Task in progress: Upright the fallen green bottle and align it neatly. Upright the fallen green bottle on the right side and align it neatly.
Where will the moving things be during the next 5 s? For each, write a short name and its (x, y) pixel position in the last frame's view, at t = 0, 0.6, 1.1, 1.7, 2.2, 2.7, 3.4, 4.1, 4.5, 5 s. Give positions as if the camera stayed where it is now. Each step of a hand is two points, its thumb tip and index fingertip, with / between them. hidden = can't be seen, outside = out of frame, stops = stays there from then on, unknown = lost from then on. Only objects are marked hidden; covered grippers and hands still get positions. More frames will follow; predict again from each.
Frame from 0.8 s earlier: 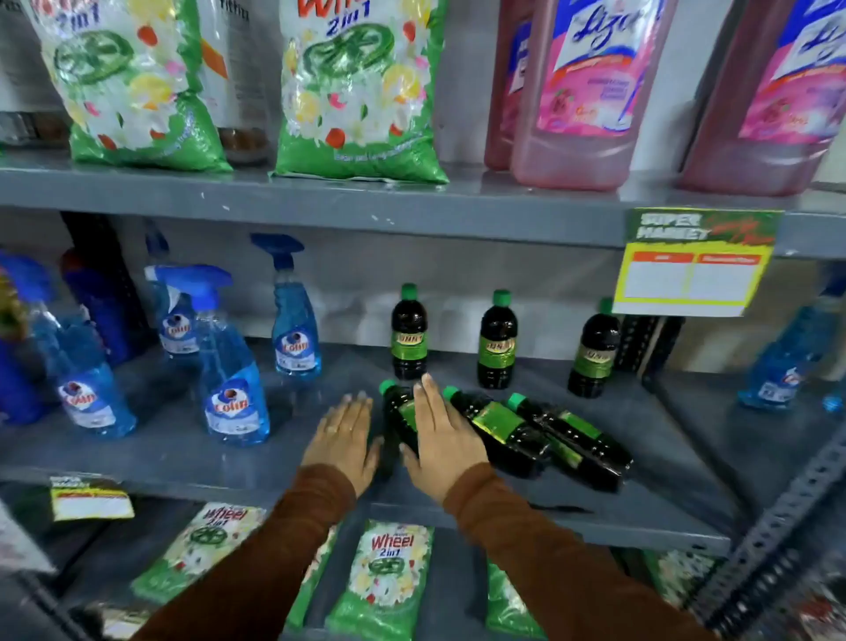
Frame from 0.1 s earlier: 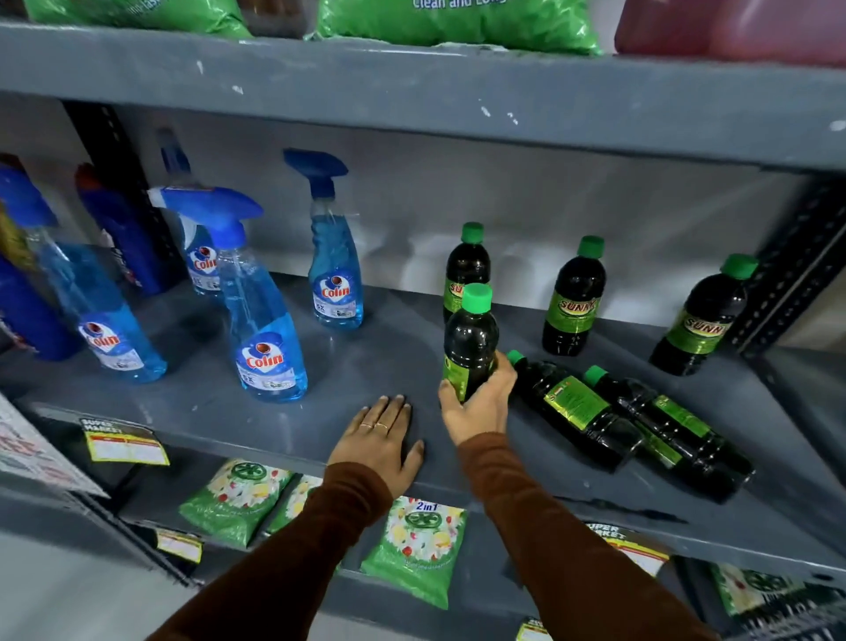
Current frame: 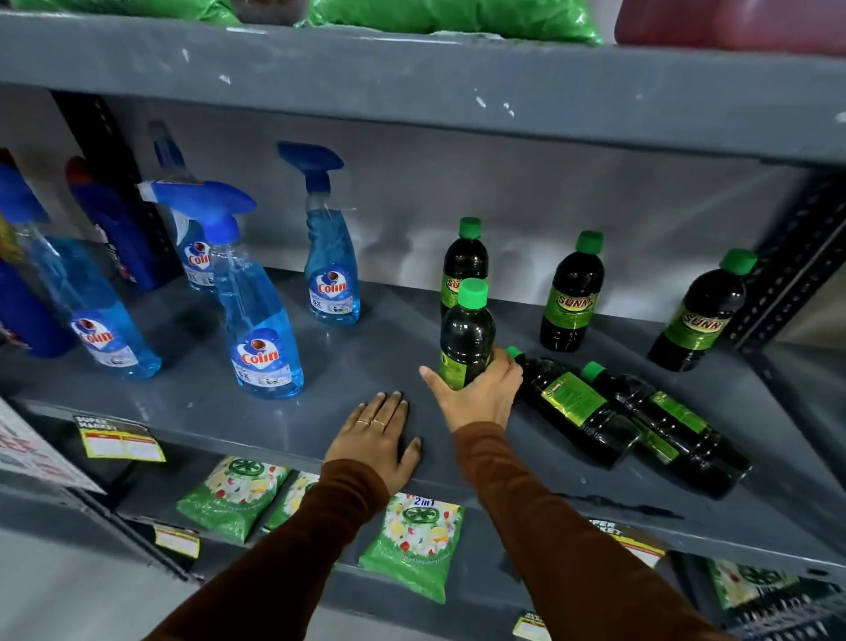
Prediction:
dark Sunny bottle with green cap: (467, 341) (462, 342) (462, 361) (449, 402) stops
dark Sunny bottle with green cap: (574, 404) (574, 404) (574, 404) (574, 404) (554, 392) (592, 387) (590, 383) (596, 414) (596, 421) (596, 421)
dark Sunny bottle with green cap: (671, 428) (671, 428) (671, 428) (671, 428) (671, 428) (671, 428) (671, 428) (671, 428) (660, 423) (701, 389)
left hand: (417, 434)/(403, 389) (418, 434)/(403, 390) (423, 484)/(404, 409) (421, 504)/(403, 412) (428, 502)/(402, 411) (430, 501)/(403, 411) (436, 497)/(396, 409) (429, 483)/(392, 409) (432, 484)/(394, 410) (445, 499)/(395, 407)
right hand: (426, 371)/(487, 351) (431, 388)/(497, 337) (431, 411)/(468, 380) (417, 456)/(461, 416) (563, 421)/(586, 379) (550, 413)/(634, 398) (534, 424)/(608, 401) (556, 475)/(600, 435) (651, 465)/(688, 410) (674, 417)/(730, 401)

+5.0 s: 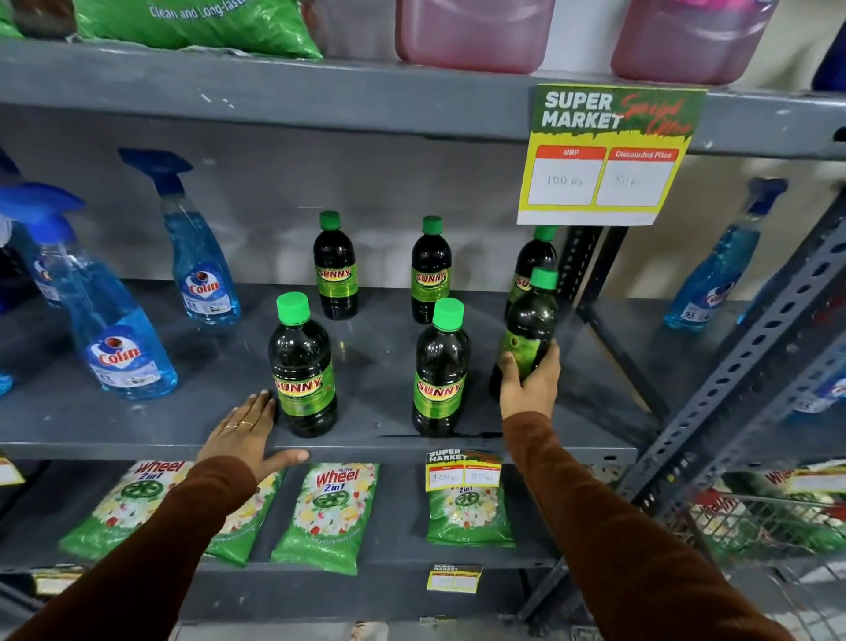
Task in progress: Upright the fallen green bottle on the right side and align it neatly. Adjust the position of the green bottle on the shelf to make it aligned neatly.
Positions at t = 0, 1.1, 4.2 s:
dark Sunny bottle with green cap: (527, 334) (539, 350) (556, 375)
left hand: (305, 451)/(272, 389) (307, 450)/(272, 390) (439, 424)/(436, 414)
right hand: (500, 356)/(542, 339) (502, 385)/(550, 369) (539, 418)/(511, 427)

